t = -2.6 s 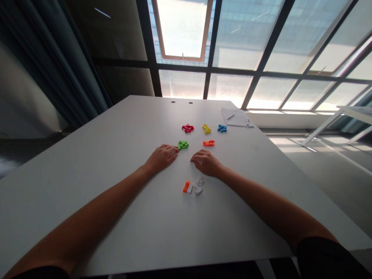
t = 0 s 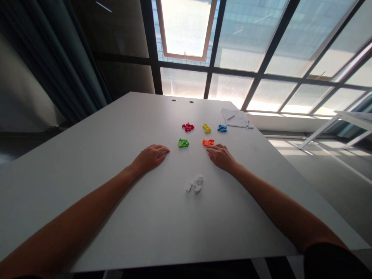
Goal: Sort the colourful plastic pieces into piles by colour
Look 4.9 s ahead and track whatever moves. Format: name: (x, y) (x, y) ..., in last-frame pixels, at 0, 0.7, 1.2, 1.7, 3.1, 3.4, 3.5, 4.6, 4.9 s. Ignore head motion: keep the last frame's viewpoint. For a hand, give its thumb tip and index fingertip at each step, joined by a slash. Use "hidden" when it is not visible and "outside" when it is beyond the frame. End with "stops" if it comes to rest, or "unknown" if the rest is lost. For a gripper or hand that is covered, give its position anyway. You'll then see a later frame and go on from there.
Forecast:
white plastic piece: (199, 181) (205, 167) (232, 145) (228, 143) stops
white plastic piece: (196, 189) (196, 189) (196, 189) (196, 189) (228, 154) (237, 146) (238, 145) (230, 144) (231, 145)
right hand: (209, 154)/(205, 152) (208, 166)/(205, 166) (235, 143)/(231, 140) (234, 146)/(230, 140) (222, 155)/(221, 155) (236, 146)/(234, 145) (235, 145)/(234, 144) (233, 146)/(228, 141) (234, 146)/(229, 141)

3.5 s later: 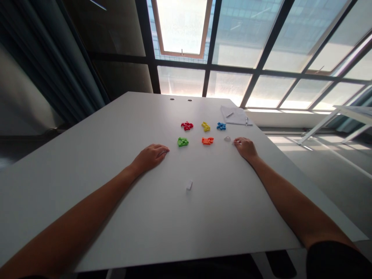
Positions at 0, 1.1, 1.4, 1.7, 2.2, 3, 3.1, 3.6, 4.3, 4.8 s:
white plastic piece: (189, 186) (189, 186) (189, 186) (189, 186) (224, 150) (231, 143) stops
left hand: (165, 154)/(170, 153) (166, 154)/(170, 153) (166, 154)/(170, 153) (166, 154)/(170, 153) (166, 154)/(170, 153) (166, 154)/(170, 152) (166, 154)/(170, 152) (178, 163)/(182, 160) (185, 187)/(187, 163) (185, 186)/(186, 163)
right hand: (235, 142)/(233, 142) (232, 143)/(228, 139) (233, 144)/(228, 138) (198, 182)/(192, 183) (222, 150)/(219, 151) (231, 145)/(228, 137) (231, 144)/(228, 137) (202, 165)/(194, 156) (192, 192)/(191, 165) (191, 190)/(191, 164)

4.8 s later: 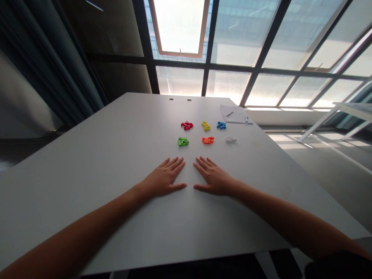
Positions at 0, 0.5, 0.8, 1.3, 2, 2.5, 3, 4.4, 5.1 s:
pile of red plastic pieces: (187, 126) (187, 126) (187, 126) (187, 127) (184, 134) (161, 147) (157, 149) (150, 148) (135, 149)
pile of yellow plastic pieces: (206, 126) (206, 126) (206, 126) (205, 127) (184, 140) (175, 146) (175, 146) (163, 142) (149, 145)
pile of blue plastic pieces: (221, 126) (221, 126) (221, 126) (215, 125) (189, 134) (180, 140) (180, 140) (173, 140) (158, 140)
pile of green plastic pieces: (183, 142) (183, 142) (183, 142) (183, 142) (176, 146) (143, 154) stops
pile of orange plastic pieces: (208, 140) (208, 140) (208, 140) (208, 140) (194, 158) (186, 162) (186, 162) (177, 155) (158, 151)
left hand: (186, 186)/(187, 163) (167, 158)/(169, 158) (178, 152)/(182, 141) (189, 124)/(186, 119) (185, 133)/(187, 134) (164, 144)/(168, 142) (158, 144)/(162, 140) (188, 159)/(189, 149) (184, 159)/(185, 149)
right hand: (193, 190)/(192, 164) (220, 141)/(221, 131) (219, 133)/(224, 124) (209, 129)/(212, 124) (176, 140)/(180, 134) (203, 133)/(202, 132) (196, 133)/(198, 127) (204, 151)/(203, 145) (206, 152)/(204, 146)

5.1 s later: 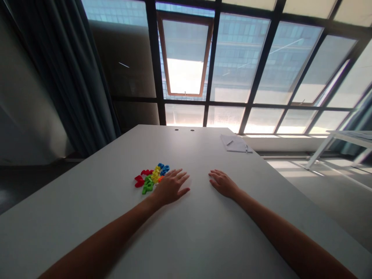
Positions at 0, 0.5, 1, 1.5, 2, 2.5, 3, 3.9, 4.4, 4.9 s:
left hand: (188, 190)/(190, 178) (196, 206)/(199, 190) (190, 194)/(192, 184) (194, 206)/(194, 185) (193, 204)/(194, 185) (193, 204)/(194, 185) (193, 203)/(194, 185) (196, 209)/(194, 187) stops
right hand: (210, 181)/(207, 175) (212, 182)/(208, 178) (209, 182)/(204, 184) (201, 199)/(202, 181) (201, 197)/(201, 181) (201, 197)/(201, 181) (201, 197)/(202, 181) (203, 199)/(203, 184) (203, 198)/(203, 184) (204, 196)/(203, 184)

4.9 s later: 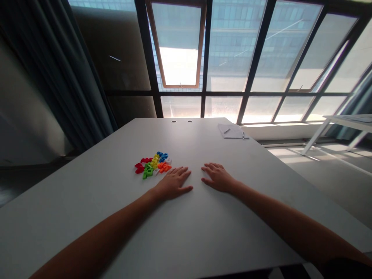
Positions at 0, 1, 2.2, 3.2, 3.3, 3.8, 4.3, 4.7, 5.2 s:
pile of red plastic pieces: (142, 165) (142, 165) (149, 163) (174, 178) (177, 180) (177, 180) (179, 183) (181, 180) (181, 180)
pile of yellow plastic pieces: (155, 161) (155, 161) (156, 159) (190, 179) (190, 178) (190, 178) (196, 188) (199, 191) (199, 191)
pile of blue plastic pieces: (162, 157) (162, 157) (163, 157) (198, 170) stops
pile of green plastic pieces: (148, 170) (148, 170) (149, 173) (182, 193) (181, 188) (181, 188) (182, 191) stops
pile of orange plastic pieces: (164, 167) (164, 167) (167, 167) (197, 182) (197, 182) (197, 182) (204, 190) (208, 192) (208, 192)
pair of blue plastic pieces: hidden hidden hidden (165, 154) (165, 154) (169, 156) (192, 171) stops
white plastic piece: hidden hidden hidden (191, 195) (190, 195) (190, 195) (189, 202) stops
left hand: (193, 188)/(192, 172) (193, 186)/(193, 173) (158, 161)/(153, 153) (191, 173)/(193, 166) (183, 167)/(184, 158) (174, 163)/(172, 155) (189, 169)/(194, 168) (176, 167)/(179, 165) (172, 170)/(175, 167)
right hand: (202, 179)/(201, 169) (203, 179)/(201, 169) (203, 178)/(200, 172) (202, 174)/(199, 169) (202, 175)/(198, 169) (202, 175)/(198, 168) (203, 173)/(199, 167) (202, 163)/(195, 161) (203, 164)/(195, 165)

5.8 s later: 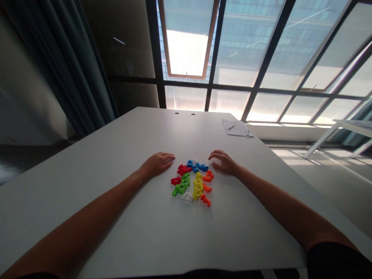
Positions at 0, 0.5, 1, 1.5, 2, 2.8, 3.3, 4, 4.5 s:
white plastic piece: (210, 162) (220, 155) (226, 154) (229, 153) stops
white plastic piece: (194, 161) (194, 161) (194, 161) (194, 161) (194, 161) (194, 161) (199, 160) (203, 161) (210, 159)
right hand: (211, 163)/(208, 162) (220, 149)/(217, 148) (226, 149)/(223, 150) (226, 150)/(226, 147) (232, 147)/(230, 148) (208, 161)/(202, 158) (206, 161)/(199, 157) (206, 161)/(200, 159) (212, 159)/(207, 159)

